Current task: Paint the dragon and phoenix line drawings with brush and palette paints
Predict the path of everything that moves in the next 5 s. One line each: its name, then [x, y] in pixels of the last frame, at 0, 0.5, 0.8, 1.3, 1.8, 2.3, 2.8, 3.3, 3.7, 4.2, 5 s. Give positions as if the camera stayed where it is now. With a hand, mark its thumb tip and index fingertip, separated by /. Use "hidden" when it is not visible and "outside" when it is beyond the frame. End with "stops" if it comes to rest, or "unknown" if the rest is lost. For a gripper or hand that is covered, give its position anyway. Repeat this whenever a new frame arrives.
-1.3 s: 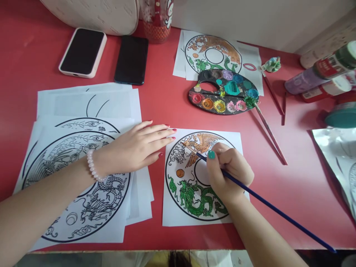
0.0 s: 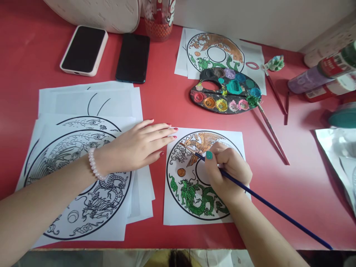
blue-handled paintbrush: [258, 197] [259, 197] [269, 202] [263, 201] [265, 201] [251, 192] [246, 188] [248, 188] [247, 189] [250, 192] [259, 193]
left hand: [163, 152]/[178, 139] [163, 152]/[178, 139] [162, 152]/[177, 139] [162, 151]/[177, 140] [162, 151]/[177, 139] [161, 151]/[176, 139] [160, 151]/[176, 139] [160, 151]/[176, 139] [159, 151]/[176, 139] [97, 72]/[79, 47] [167, 136]/[178, 128]
right hand: [208, 154]/[223, 173] [208, 153]/[223, 172] [211, 155]/[227, 174] [209, 159]/[226, 178] [211, 159]/[230, 180] [212, 158]/[230, 179] [213, 158]/[229, 178] [214, 158]/[232, 179] [214, 159]/[232, 181] [219, 159]/[235, 182] [228, 160]/[240, 183]

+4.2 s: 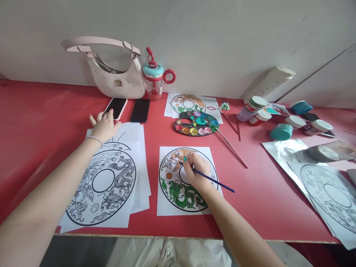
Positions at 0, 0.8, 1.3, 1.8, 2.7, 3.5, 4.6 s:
left hand: [123, 119]/[116, 109] [159, 151]/[167, 147] stops

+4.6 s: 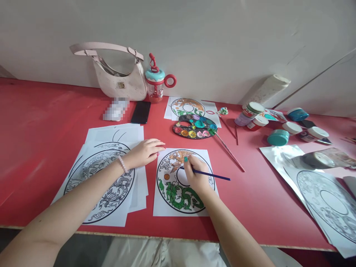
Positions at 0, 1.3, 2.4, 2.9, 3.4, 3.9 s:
blue-handled paintbrush: [201, 172] [200, 174] [200, 173] [201, 152] stops
right hand: [187, 160]/[196, 169] [188, 161]/[196, 170] [183, 160]/[189, 169] [196, 146]/[192, 142] [194, 146]/[191, 144] [199, 145]/[192, 147]

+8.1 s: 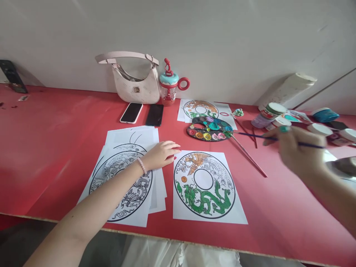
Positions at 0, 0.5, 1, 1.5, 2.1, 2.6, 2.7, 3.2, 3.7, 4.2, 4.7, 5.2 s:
blue-handled paintbrush: [281, 139] [228, 140] [223, 137] [222, 134] [219, 130] [223, 126] [219, 126] [223, 128] [224, 129] [225, 129] [219, 127] [223, 128]
right hand: [281, 125]/[265, 135] [225, 133]/[221, 143] [222, 131]/[223, 142] [220, 127]/[224, 139] [220, 122]/[218, 133] [220, 117]/[220, 129] [219, 116]/[217, 129] [220, 116]/[220, 130] [222, 116]/[222, 131] [221, 117]/[223, 131] [216, 116]/[216, 130] [221, 114]/[220, 130]

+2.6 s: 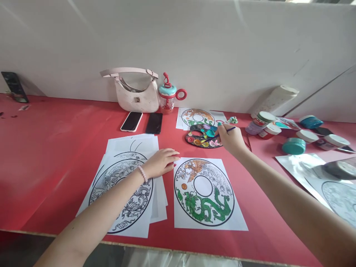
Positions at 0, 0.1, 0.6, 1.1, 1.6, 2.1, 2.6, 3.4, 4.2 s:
right hand: [216, 125]/[216, 137] [214, 125]/[213, 136] [216, 125]/[216, 138] [218, 124]/[218, 138] [216, 125]/[219, 138] [212, 125]/[212, 137] [216, 123]/[217, 138] [218, 125]/[219, 138] [209, 127]/[214, 141]

